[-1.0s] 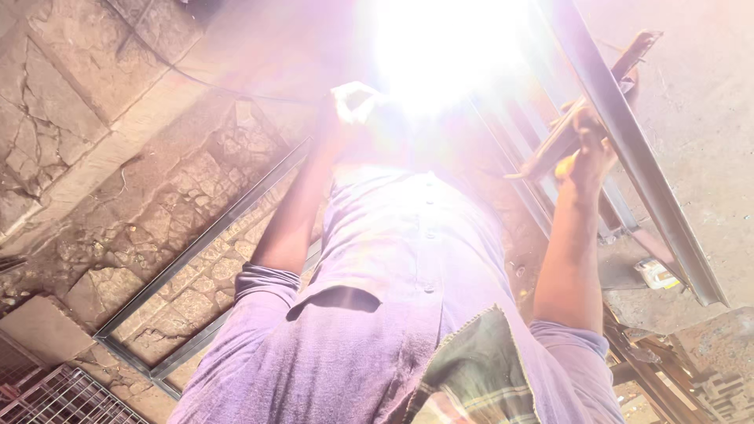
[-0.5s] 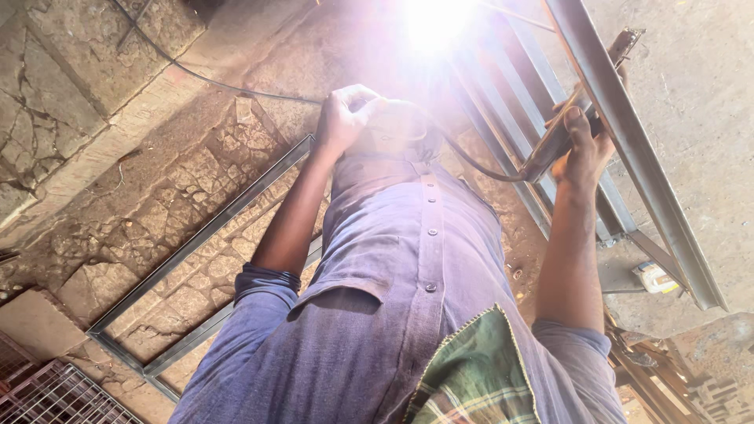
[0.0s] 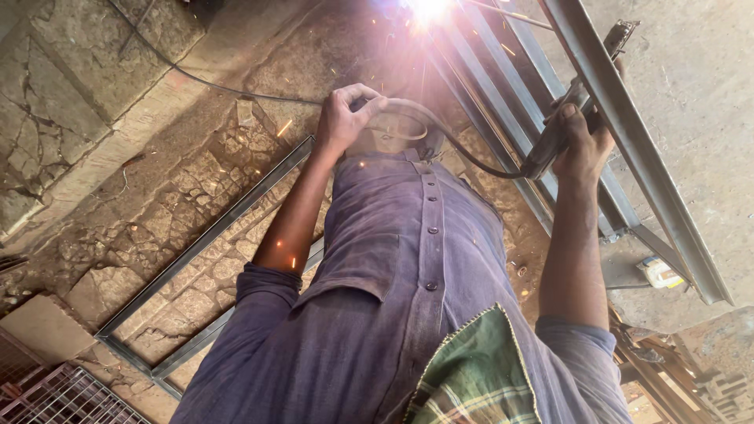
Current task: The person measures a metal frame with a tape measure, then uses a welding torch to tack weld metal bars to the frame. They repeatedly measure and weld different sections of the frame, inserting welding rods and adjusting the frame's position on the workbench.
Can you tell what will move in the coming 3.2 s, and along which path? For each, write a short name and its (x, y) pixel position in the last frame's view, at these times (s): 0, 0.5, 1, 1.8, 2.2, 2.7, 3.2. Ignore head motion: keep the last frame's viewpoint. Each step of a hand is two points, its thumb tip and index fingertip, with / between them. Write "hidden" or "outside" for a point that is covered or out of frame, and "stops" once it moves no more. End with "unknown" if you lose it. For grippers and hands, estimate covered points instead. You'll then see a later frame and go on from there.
black welding electrode holder with rod: (573, 112) (574, 112) (569, 112) (522, 201) (598, 314) outside outside
black welding cable: (406, 105) (407, 107) (407, 116) (393, 191) (442, 237) (547, 290) (583, 312)
left hand: (385, 101)/(378, 100) (386, 103)/(380, 102) (383, 117)/(377, 114) (366, 191)/(362, 188) (413, 234)/(408, 230) (507, 288)/(501, 281) (555, 309)/(546, 303)
right hand: (565, 110)/(605, 74) (563, 113)/(613, 71) (559, 115)/(579, 89) (508, 217)/(553, 159) (598, 354)/(628, 272) outside outside

